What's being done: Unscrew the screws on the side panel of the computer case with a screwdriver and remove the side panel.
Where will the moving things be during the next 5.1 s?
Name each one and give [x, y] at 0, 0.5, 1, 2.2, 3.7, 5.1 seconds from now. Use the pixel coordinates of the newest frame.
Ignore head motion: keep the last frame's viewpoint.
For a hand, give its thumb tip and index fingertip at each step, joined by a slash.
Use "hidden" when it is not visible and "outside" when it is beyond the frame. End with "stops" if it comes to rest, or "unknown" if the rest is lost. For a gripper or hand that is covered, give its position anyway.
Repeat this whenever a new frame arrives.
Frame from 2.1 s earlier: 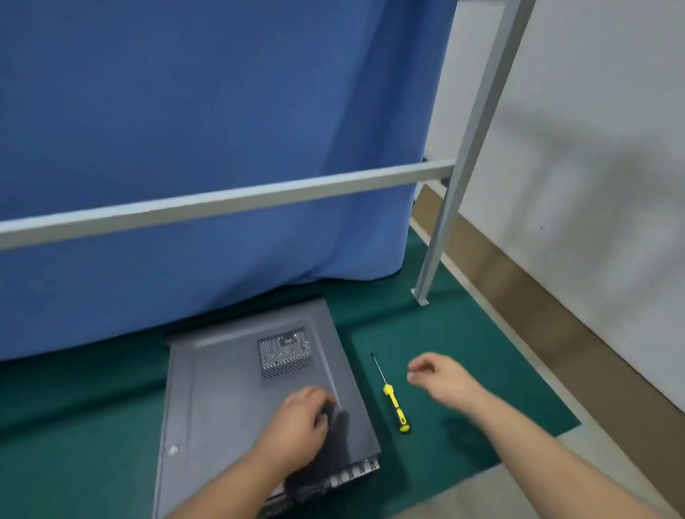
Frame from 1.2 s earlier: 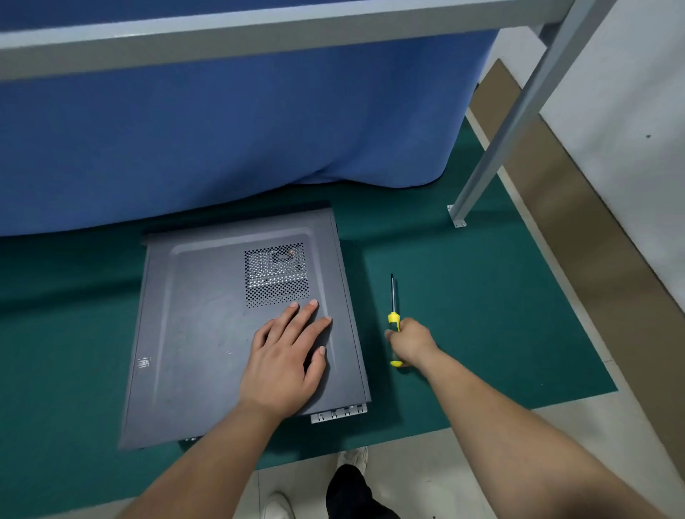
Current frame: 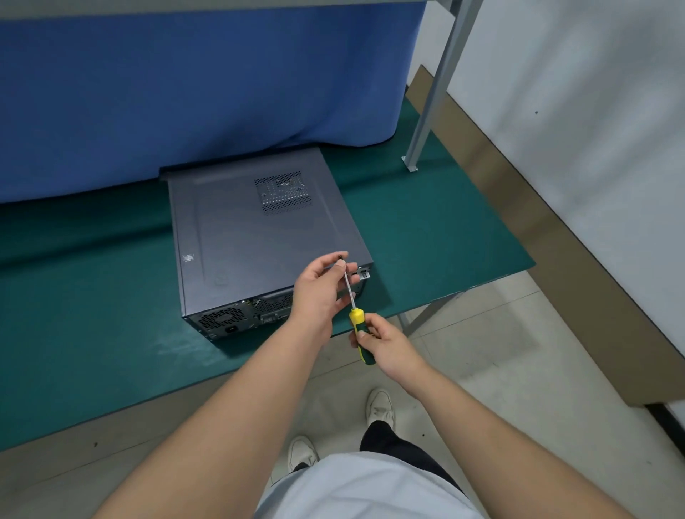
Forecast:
yellow and green screwdriver: [358, 317] [378, 327] [381, 325] stops
left hand: [340, 265]/[347, 257] [363, 282]/[362, 275] [365, 281]/[361, 276] [380, 296]/[372, 293] [381, 302]/[380, 303] [364, 267]/[364, 273]
right hand: [361, 333]/[351, 326] [383, 341]/[376, 340] [387, 336]/[378, 334] [382, 325]/[369, 341] [389, 319]/[366, 340] [381, 329]/[382, 335]

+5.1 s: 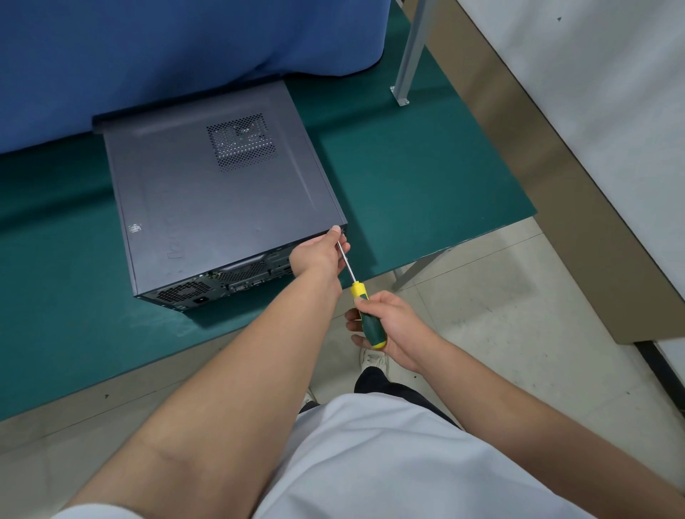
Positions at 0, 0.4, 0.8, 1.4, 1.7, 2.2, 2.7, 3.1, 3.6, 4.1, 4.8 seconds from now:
yellow and green screwdriver: [359, 290] [357, 290] [355, 290] [315, 206] [323, 164] [343, 91] [325, 95] [335, 89] [273, 170] [215, 319] [235, 335]
small silver screw: hidden hidden [325, 229] [294, 227] [305, 198] [313, 155] [318, 125] [322, 106] stops
left hand: [338, 230]/[337, 236] [335, 232]/[336, 236] [319, 231]/[321, 232] [287, 230]/[280, 231] [302, 190]/[292, 186] [266, 102]/[268, 89] [263, 105]/[265, 92] [266, 104]/[267, 90] [223, 123]/[231, 116] [174, 272]/[176, 268] [208, 285]/[210, 280]
right hand: [355, 301]/[357, 306] [358, 300]/[350, 310] [347, 305]/[353, 308] [290, 220]/[296, 226] [305, 184]/[309, 184] [339, 107]/[338, 109] [325, 101]/[326, 106] [327, 100]/[330, 106] [270, 178]/[277, 183] [212, 328]/[212, 337] [231, 340]/[232, 347]

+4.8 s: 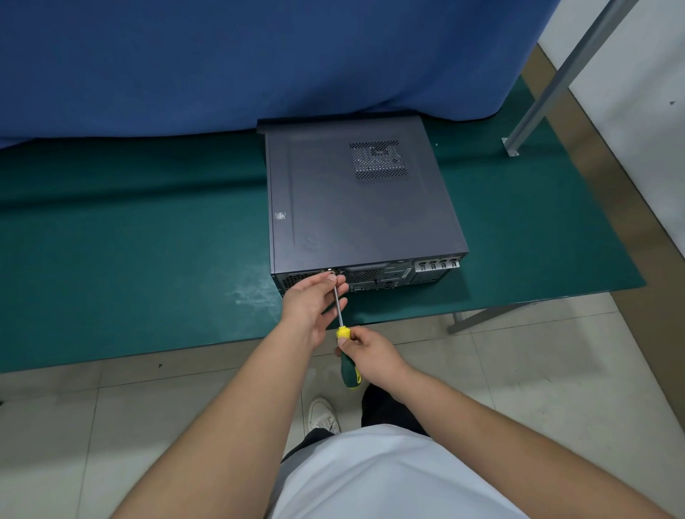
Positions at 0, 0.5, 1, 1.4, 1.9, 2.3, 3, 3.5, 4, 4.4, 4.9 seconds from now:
left hand: [333, 280]/[333, 276] [331, 281]/[333, 277] [330, 279]/[332, 275] [328, 278]/[332, 277] [347, 298]/[335, 298] [332, 299]/[340, 294] [331, 305]/[340, 301] [338, 306]/[338, 307] [330, 271]/[333, 276] stops
right hand: [340, 337]/[337, 343] [339, 336]/[336, 344] [337, 334]/[334, 344] [322, 334]/[341, 348] [321, 335]/[341, 341] [332, 343]/[321, 349] [326, 352]/[315, 355] [322, 350]/[319, 351] [325, 350]/[329, 349] [338, 345]/[328, 348] [332, 349]/[333, 349]

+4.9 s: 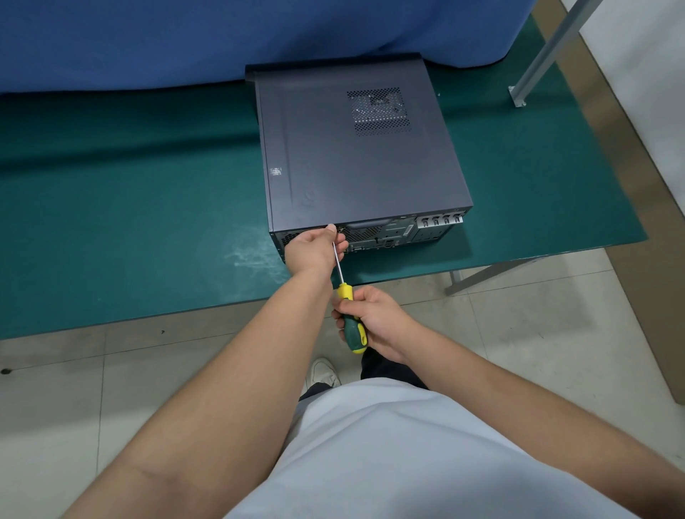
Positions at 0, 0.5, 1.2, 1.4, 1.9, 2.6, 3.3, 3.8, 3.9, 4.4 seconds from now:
yellow and green screwdriver: [345, 291] [356, 272] [418, 141] [435, 114] [467, 78] [449, 89] [476, 81] [488, 102] [479, 132] [467, 128]
small silver screw: hidden [315, 207] [390, 156] [413, 131] [428, 111] [441, 95] [463, 94] [477, 93] stops
left hand: [331, 229]/[333, 234] [311, 206]/[312, 209] [391, 158]/[387, 156] [413, 127]/[406, 124] [413, 68]/[410, 52] [408, 72]/[408, 54] [407, 74]/[407, 55] [408, 74]/[409, 57] [410, 72]/[409, 57] [392, 108]/[389, 85]
right hand: [334, 306]/[336, 306] [345, 285]/[357, 277] [395, 149]/[398, 152] [418, 124]/[421, 123] [461, 87]/[459, 93] [447, 93]/[443, 95] [473, 88]/[475, 90] [476, 110]/[479, 119] [471, 136]/[476, 142] [460, 130]/[468, 136]

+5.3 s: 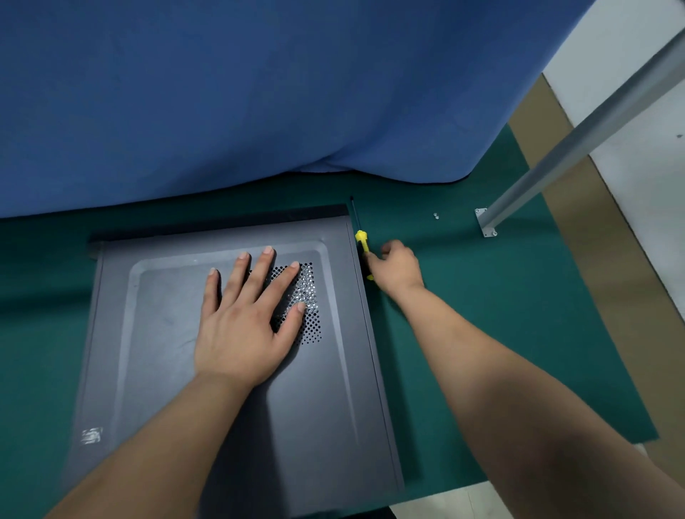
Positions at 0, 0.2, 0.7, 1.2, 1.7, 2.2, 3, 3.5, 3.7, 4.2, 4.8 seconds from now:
gray vented side panel: [232, 358] [232, 358] [243, 353] [249, 346] [251, 352] [239, 374] [282, 421] outside outside [522, 339] [491, 358]
left hand: [295, 303]/[288, 264] [292, 311]/[289, 272] outside/[227, 447] outside/[209, 425] outside/[212, 435] outside/[199, 438] outside unknown
right hand: [368, 251]/[383, 250] [374, 273]/[384, 263] outside/[268, 424] [271, 507]/[270, 407] [272, 512]/[266, 418] outside/[252, 425] outside unknown

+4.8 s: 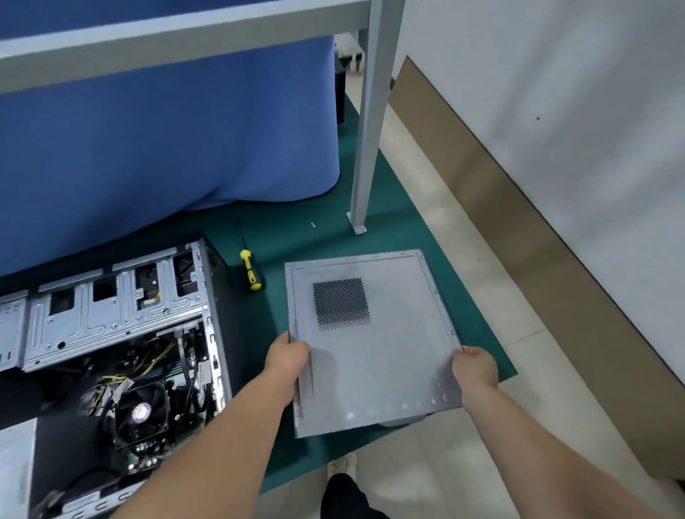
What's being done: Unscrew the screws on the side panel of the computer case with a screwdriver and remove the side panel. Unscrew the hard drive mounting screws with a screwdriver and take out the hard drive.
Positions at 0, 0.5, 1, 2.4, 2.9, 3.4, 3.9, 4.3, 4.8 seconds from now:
yellow and green screwdriver: [247, 260] [247, 260] [247, 260] [247, 260] [247, 260] [247, 260] [243, 256] [230, 259] [123, 313]
gray vented side panel: [371, 337] [367, 315] stops
desktop computer case: [107, 380] [107, 380] [107, 380] [121, 386] [111, 417] stops
left hand: [304, 353]/[303, 335] [322, 352]/[306, 322] [309, 393]/[333, 342] [55, 361]/[122, 302] [52, 387]/[110, 322] [114, 299]/[113, 268] [107, 298]/[109, 269] [105, 299]/[108, 271] [82, 333]/[99, 319]
right hand: [459, 356]/[458, 354] [439, 344]/[448, 330] [393, 368]/[400, 324] [217, 347]/[222, 315] [211, 373]/[211, 344] [215, 314]/[215, 316] [257, 289]/[247, 278] [241, 284]/[232, 275] [153, 303]/[131, 297]

